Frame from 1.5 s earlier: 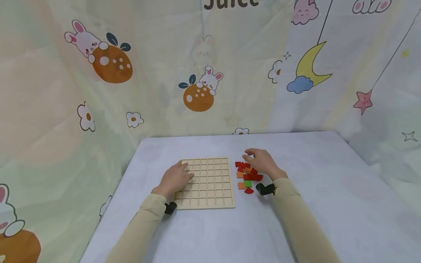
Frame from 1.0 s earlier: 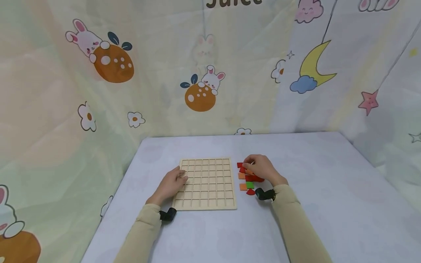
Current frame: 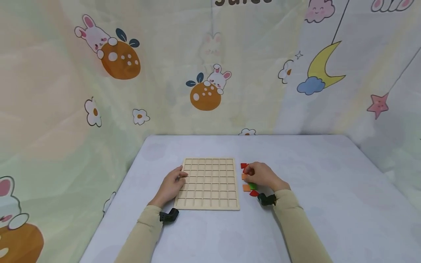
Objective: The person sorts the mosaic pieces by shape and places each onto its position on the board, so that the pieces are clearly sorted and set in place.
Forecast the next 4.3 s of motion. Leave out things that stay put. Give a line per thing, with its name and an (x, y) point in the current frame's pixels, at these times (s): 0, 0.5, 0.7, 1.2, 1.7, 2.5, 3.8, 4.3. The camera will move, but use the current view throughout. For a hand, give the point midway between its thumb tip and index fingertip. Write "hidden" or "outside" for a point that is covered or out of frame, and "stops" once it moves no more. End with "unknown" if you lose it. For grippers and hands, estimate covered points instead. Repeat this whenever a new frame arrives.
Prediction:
orange square tile: (245, 177) (242, 176) (239, 173) (234, 172) (232, 172) stops
right hand: (247, 179) (244, 177) (242, 175) (235, 174) (232, 173) (230, 173) (251, 170) (259, 175)

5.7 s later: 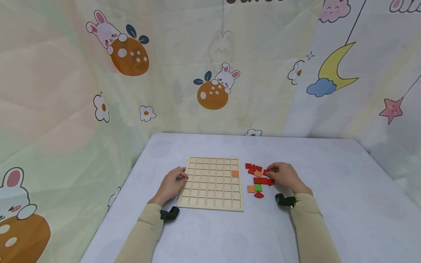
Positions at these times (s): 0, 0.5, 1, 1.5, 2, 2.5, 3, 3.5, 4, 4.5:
red square tile: (266, 172) (266, 172) (264, 168) (257, 168) (246, 168) (241, 171) (237, 171) (233, 169) (230, 169) (228, 171)
right hand: (269, 174) (270, 175) (267, 170) (259, 169) (249, 170) (243, 173) (239, 172) (234, 171) (231, 170) (230, 172)

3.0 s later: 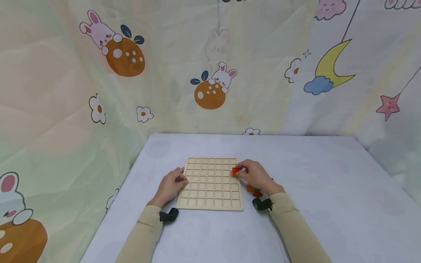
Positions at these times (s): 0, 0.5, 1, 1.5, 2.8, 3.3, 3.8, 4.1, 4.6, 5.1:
red square tile: (236, 170) (231, 169) (228, 168) (227, 170) stops
right hand: (237, 172) (233, 171) (230, 170) (228, 172) (229, 174) (244, 168) (255, 171) (261, 175) (266, 181) (266, 183)

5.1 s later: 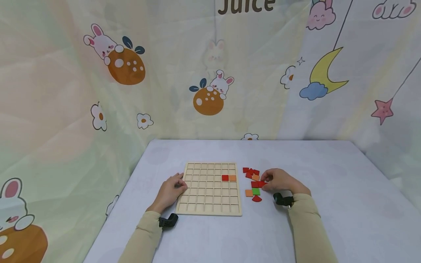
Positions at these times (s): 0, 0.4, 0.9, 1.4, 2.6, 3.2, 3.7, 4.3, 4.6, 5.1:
red square tile: (261, 184) (261, 183) (259, 179) (253, 173) (235, 175) (230, 176) (228, 176) (222, 173) (220, 174) (217, 175)
right hand: (264, 187) (264, 185) (262, 182) (257, 175) (236, 177) (231, 178) (229, 178) (223, 175) (220, 176) (217, 177)

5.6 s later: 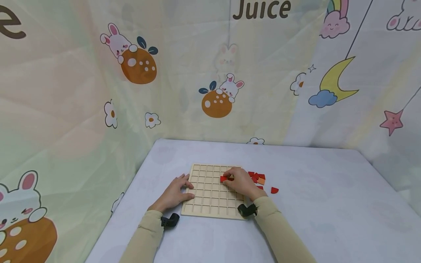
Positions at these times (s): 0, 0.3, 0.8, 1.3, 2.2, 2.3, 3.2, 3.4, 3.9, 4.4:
right hand: (224, 181) (224, 181) (224, 182) (229, 177) (255, 172) (257, 172) (263, 179) stops

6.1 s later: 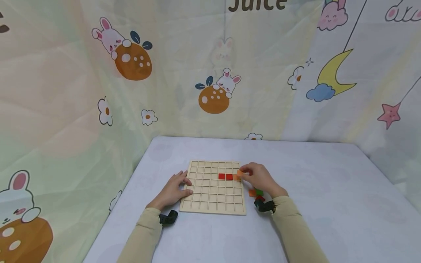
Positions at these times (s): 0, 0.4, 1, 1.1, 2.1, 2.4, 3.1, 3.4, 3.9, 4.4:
orange square tile: (240, 174) (232, 176) (227, 177) (226, 177) (218, 176) (215, 176) stops
right hand: (242, 174) (232, 178) (228, 179) (227, 179) (219, 177) (216, 177) (215, 177) (215, 177) (215, 177) (222, 175)

